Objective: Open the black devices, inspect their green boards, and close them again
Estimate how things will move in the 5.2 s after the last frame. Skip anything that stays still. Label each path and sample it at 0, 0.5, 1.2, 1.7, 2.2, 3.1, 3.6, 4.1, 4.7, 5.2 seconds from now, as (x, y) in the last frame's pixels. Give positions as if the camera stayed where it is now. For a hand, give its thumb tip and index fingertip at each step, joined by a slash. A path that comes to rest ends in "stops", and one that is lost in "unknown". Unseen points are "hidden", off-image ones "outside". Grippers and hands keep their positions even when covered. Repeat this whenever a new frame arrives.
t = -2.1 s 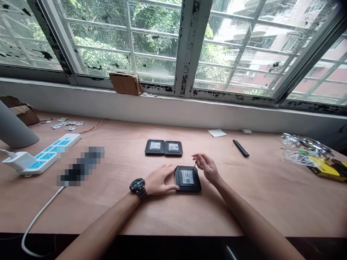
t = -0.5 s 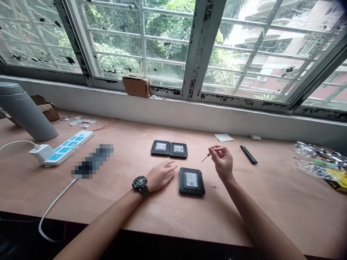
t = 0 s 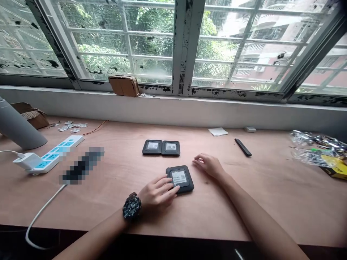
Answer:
black device with white label: (180, 179) (163, 175) (132, 147) (141, 145) (149, 145) stops
black device with white label: (171, 148) (171, 148) (171, 148) (171, 148) (171, 148) (188, 156) (182, 175) (181, 177) (184, 180) (184, 181)
small red-handled screwdriver: (196, 160) hidden hidden hidden hidden (210, 152) (205, 154) (204, 156) (195, 163) (191, 162)
left hand: (173, 196)/(183, 189) (167, 190)/(172, 175) (135, 154)/(134, 147) (152, 149)/(147, 140) (161, 148)/(155, 140) (188, 165)/(183, 153) (176, 189)/(174, 170) (166, 171)/(167, 168) (175, 180)/(176, 166) (174, 180)/(176, 166)
right hand: (195, 161)/(195, 160) (196, 162)/(198, 163) (196, 162)/(196, 163) (196, 162)/(196, 163) (196, 162)/(196, 164) (204, 150)/(203, 151) (199, 154)/(199, 154) (198, 156)/(197, 156) (200, 160)/(201, 159) (196, 159)/(193, 159)

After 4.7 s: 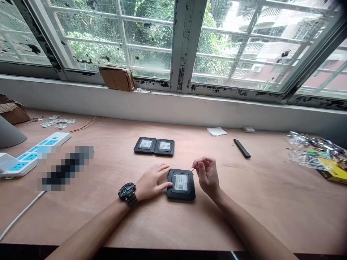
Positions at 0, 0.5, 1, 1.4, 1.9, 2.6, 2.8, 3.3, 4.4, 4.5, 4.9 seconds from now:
small red-handled screwdriver: (194, 168) (191, 167) (191, 168) (187, 166) (174, 165) (195, 157) (199, 162) (204, 164) stops
left hand: (172, 185)/(173, 168) (171, 185)/(173, 169) (161, 161)/(161, 142) (165, 156)/(163, 143) (163, 175)/(166, 169) (162, 172)/(166, 167) (164, 176)/(168, 166) (177, 205)/(176, 168) (174, 207)/(178, 169) stops
right hand: (199, 164)/(200, 163) (195, 163)/(192, 162) (197, 160)/(189, 162) (196, 158)/(189, 159) (179, 158)/(173, 162) (195, 155)/(191, 152) (197, 161)/(195, 160) (183, 171)/(184, 171) (176, 171)/(188, 174) (176, 170)/(188, 174) (179, 169)/(189, 174)

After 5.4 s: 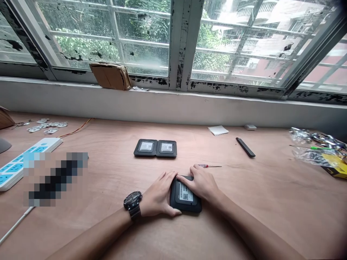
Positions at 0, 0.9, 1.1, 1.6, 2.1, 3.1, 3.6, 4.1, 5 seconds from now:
black device with white label: (186, 194) (186, 193) (186, 194) (184, 196) (163, 187) (166, 187) (166, 187) (179, 187) (181, 190)
black device cover: (186, 194) (187, 192) (187, 192) (190, 192) (203, 174) (196, 187) (196, 187) (213, 187) (180, 188)
left hand: (179, 218)/(181, 173) (181, 217)/(181, 172) (182, 218)/(183, 174) (181, 217)/(185, 173) (165, 215)/(153, 172) (165, 209)/(155, 172) (158, 212)/(153, 178) (170, 209)/(170, 164) (159, 179)/(161, 168)
right hand: (179, 176)/(191, 178) (183, 182)/(190, 178) (186, 184)/(187, 179) (192, 184)/(194, 182) (207, 174)/(206, 172) (214, 185)/(212, 189) (211, 209)/(205, 172) (227, 188)/(216, 163) (172, 207)/(166, 175)

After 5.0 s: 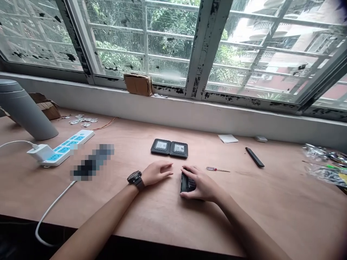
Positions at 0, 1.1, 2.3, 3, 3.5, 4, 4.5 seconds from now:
left hand: (172, 174)/(174, 165) (173, 175)/(175, 166) (173, 174)/(175, 166) (187, 201)/(197, 198) (187, 199)/(194, 194) (176, 178)/(181, 174) (181, 180)/(183, 170)
right hand: (183, 198)/(179, 170) (182, 199)/(181, 171) (184, 204)/(180, 173) (198, 205)/(199, 173) (198, 203)/(197, 174) (201, 190)/(198, 178) (211, 173)/(208, 169)

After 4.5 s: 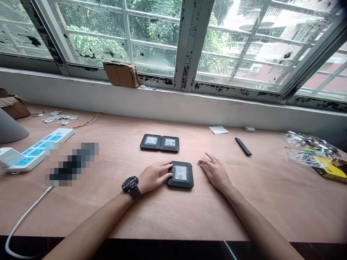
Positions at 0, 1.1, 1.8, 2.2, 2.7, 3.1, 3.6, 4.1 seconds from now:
black device with white label: (181, 176) (187, 175) (187, 176) (187, 176) (192, 181) stops
small red-handled screwdriver: (203, 163) (197, 161) (197, 161) (197, 161) (194, 164) (190, 163) (191, 160) (201, 155)
left hand: (172, 175)/(175, 164) (179, 168)/(182, 163) (177, 178)/(180, 161) (176, 179)/(178, 161) (180, 184)/(183, 168) (177, 184)/(179, 167) stops
right hand: (203, 165)/(200, 162) (204, 154)/(200, 152) (201, 156)/(195, 153) (201, 158)/(195, 156) (200, 160)/(197, 160) (194, 160)/(188, 157) (190, 161)/(194, 160) (200, 152)/(204, 151)

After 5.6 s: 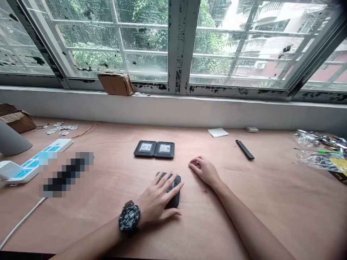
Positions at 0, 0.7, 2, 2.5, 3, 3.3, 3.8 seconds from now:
black device with white label: (164, 149) (164, 149) (183, 152) (182, 175) (176, 185) (180, 196) (183, 191)
black device with white label: (168, 189) (117, 169) (143, 150) stops
small red-handled screwdriver: hidden hidden hidden hidden hidden (203, 159) (191, 174)
left hand: (180, 213)/(184, 185) (128, 176)/(126, 160) (176, 154)/(173, 145) (179, 184)/(177, 168) (172, 195)/(173, 175) (168, 187)/(170, 168) (180, 205)/(178, 177)
right hand: (191, 164)/(191, 164) (192, 165)/(191, 165) (198, 163)/(197, 164) (202, 160)/(202, 161) (195, 163)/(196, 164) (197, 157)/(197, 156) (196, 170)/(196, 167)

